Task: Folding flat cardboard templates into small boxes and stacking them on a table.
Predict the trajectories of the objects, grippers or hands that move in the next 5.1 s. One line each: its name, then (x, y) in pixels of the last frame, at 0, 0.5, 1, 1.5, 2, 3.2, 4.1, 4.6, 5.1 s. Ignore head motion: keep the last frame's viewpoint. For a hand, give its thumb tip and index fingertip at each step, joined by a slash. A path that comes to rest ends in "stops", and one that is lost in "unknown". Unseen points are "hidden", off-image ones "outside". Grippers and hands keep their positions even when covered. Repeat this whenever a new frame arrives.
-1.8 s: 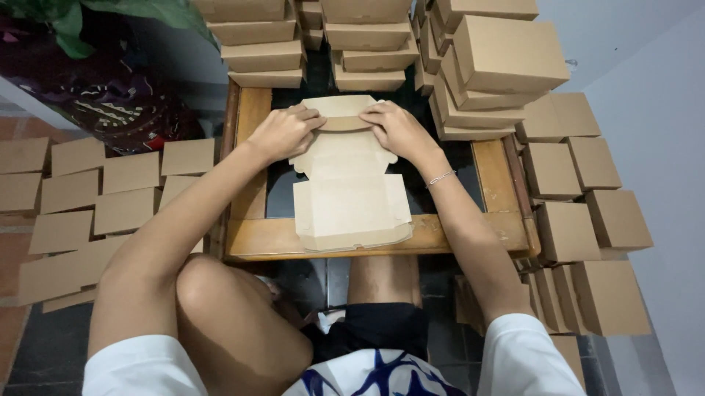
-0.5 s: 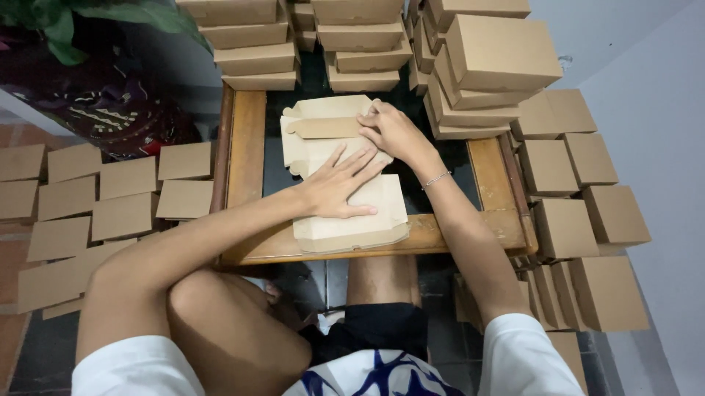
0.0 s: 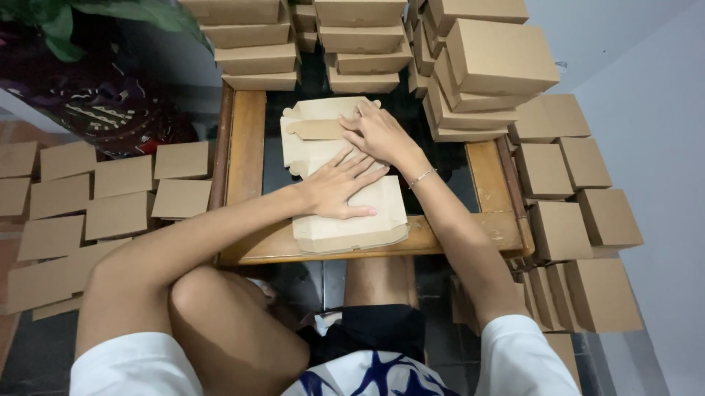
flat brown cardboard box template: (347, 179) (347, 180) (348, 181) (338, 181) (331, 180) (337, 182) (337, 178) (335, 173) (340, 177)
left hand: (371, 212)/(383, 171) (373, 214)/(373, 183) (375, 209)/(370, 182) (358, 200)/(368, 173) (328, 202)/(326, 166) (343, 203)/(323, 167) (340, 198)/(329, 160) (342, 192)/(334, 154) (352, 217)/(357, 183)
right hand: (344, 134)/(337, 124) (307, 141)/(302, 131) (309, 143)/(302, 128) (320, 142)/(317, 125) (320, 147)/(314, 124) (329, 137)/(319, 127) (349, 124)/(331, 111) (358, 118)/(335, 101) (354, 105)/(350, 103)

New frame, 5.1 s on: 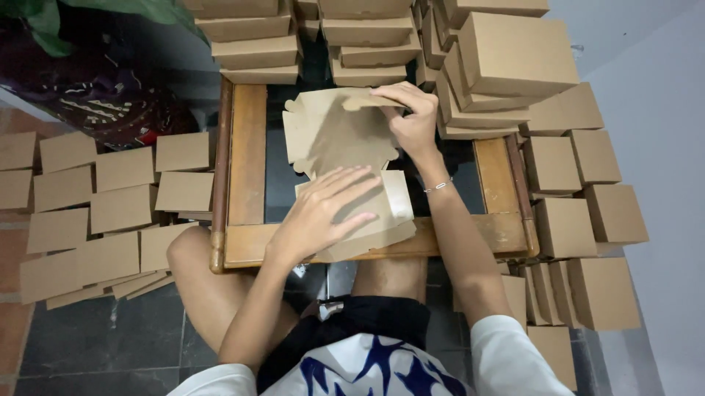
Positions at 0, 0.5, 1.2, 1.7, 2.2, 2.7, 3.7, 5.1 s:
flat brown cardboard box template: (361, 174) (357, 163) (353, 175) (350, 164) stops
left hand: (374, 217)/(380, 181) (365, 181)/(350, 143) (356, 177)/(341, 150) (349, 182)/(341, 160) (349, 181)/(342, 159) (352, 154)/(348, 150) (334, 129)/(341, 106) (347, 147)/(327, 105)
right hand: (375, 96)/(372, 93) (374, 103)/(354, 97) (369, 149)/(360, 147) (346, 154)/(346, 133) (340, 155)/(339, 122) (344, 155)/(336, 122) (365, 131)/(369, 125) (345, 121)/(358, 106)

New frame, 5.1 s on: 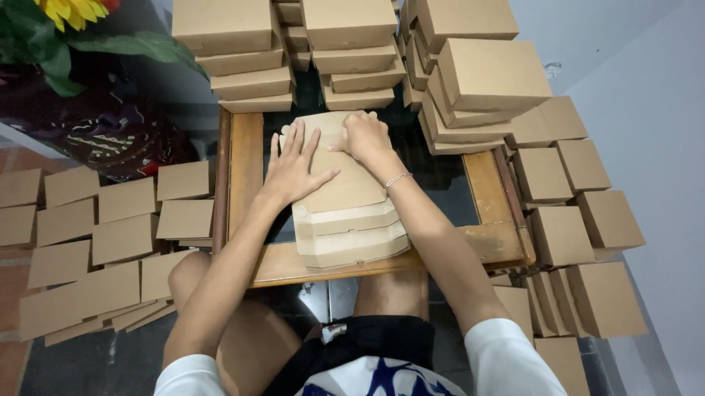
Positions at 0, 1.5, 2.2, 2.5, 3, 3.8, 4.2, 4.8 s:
flat brown cardboard box template: (342, 187) (344, 186) (346, 184) (346, 183) (345, 182) (333, 177) (336, 171) (335, 166)
left hand: (338, 171)/(318, 133) (340, 168)/(311, 128) (340, 167)/(315, 131) (338, 173)/(327, 136) (340, 219)/(337, 155) (316, 158)/(289, 110) (295, 141)/(294, 135) (291, 135)/(295, 126)
right hand: (336, 147)/(347, 132) (335, 148)/(352, 131) (360, 146)/(377, 143) (366, 144)/(378, 142) (368, 143)/(381, 141) (356, 149)/(356, 128) (369, 137)/(388, 108) (320, 180)/(324, 159)

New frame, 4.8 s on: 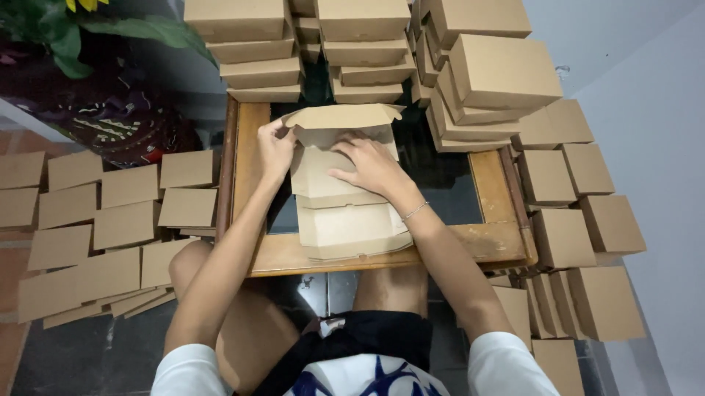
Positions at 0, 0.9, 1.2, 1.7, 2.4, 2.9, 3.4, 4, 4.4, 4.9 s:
flat brown cardboard box template: (342, 157) (343, 138) (345, 143) (344, 163) (343, 166) (342, 165) (339, 172) stops
left hand: (298, 125)/(303, 116) (300, 90)/(306, 92) (271, 75)/(293, 85) (327, 123)/(336, 124) (334, 135)/(344, 134) (333, 135)/(342, 132) (335, 149)/(343, 134) (334, 153)/(330, 124) (338, 152)/(318, 115) (334, 154)/(313, 111)
right hand: (325, 171)/(330, 150) (322, 175)/(329, 141) (323, 177)/(329, 138) (327, 184)/(328, 168) (317, 202)/(320, 171) (347, 242)/(332, 201) (345, 144)/(343, 127) (355, 152)/(359, 122) (352, 154)/(367, 125) (341, 150)/(347, 124)

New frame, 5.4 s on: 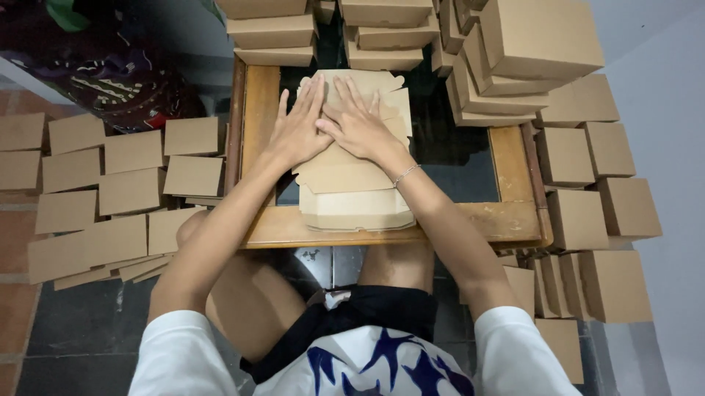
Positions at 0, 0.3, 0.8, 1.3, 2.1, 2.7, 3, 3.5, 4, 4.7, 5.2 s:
flat brown cardboard box template: (348, 146) (349, 145) (351, 144) (352, 144) (348, 103) (339, 78) (340, 75) (370, 97) (377, 177) (360, 170) (358, 158)
left hand: (333, 128)/(319, 79) (335, 127)/(322, 81) (343, 123)/(328, 88) (336, 116)/(331, 93) (285, 83)/(289, 80) (289, 89)/(299, 87) (294, 88)/(302, 87) (307, 96)/(310, 98) (288, 81)/(317, 99) (353, 140)/(354, 138) (331, 95)/(334, 78)
right hand: (319, 124)/(316, 98) (322, 124)/(320, 95) (353, 118)/(349, 99) (376, 107)/(371, 98) (428, 89)/(398, 70) (368, 124)/(373, 132) (406, 102)/(389, 114) (358, 130)/(359, 111) (380, 157)/(376, 134) (358, 102)/(355, 90) (374, 92)/(367, 76)

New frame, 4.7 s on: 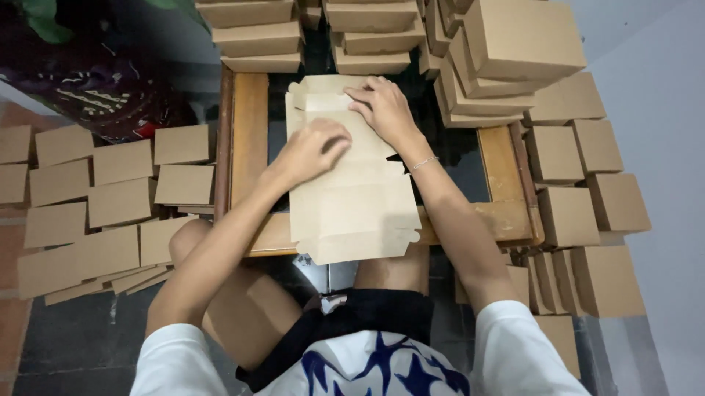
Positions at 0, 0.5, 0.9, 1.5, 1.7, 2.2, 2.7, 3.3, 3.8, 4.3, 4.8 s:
left hand: (345, 144)/(346, 143) (322, 101)/(324, 84) (311, 104)/(323, 88) (310, 106)/(323, 100) (310, 109)/(323, 99) (327, 112)/(327, 103) (333, 115)/(309, 70) (336, 119)/(308, 66) (336, 116)/(323, 86) (334, 116)/(325, 93) (337, 120)/(324, 93)
right hand: (349, 107)/(346, 95) (364, 97)/(356, 81) (368, 98)/(362, 85) (372, 105)/(362, 98) (372, 107)/(367, 104) (374, 113)/(371, 107) (368, 114)/(357, 105) (337, 108)/(321, 105) (347, 114)/(322, 102) (376, 109)/(356, 97) (395, 109)/(378, 99)

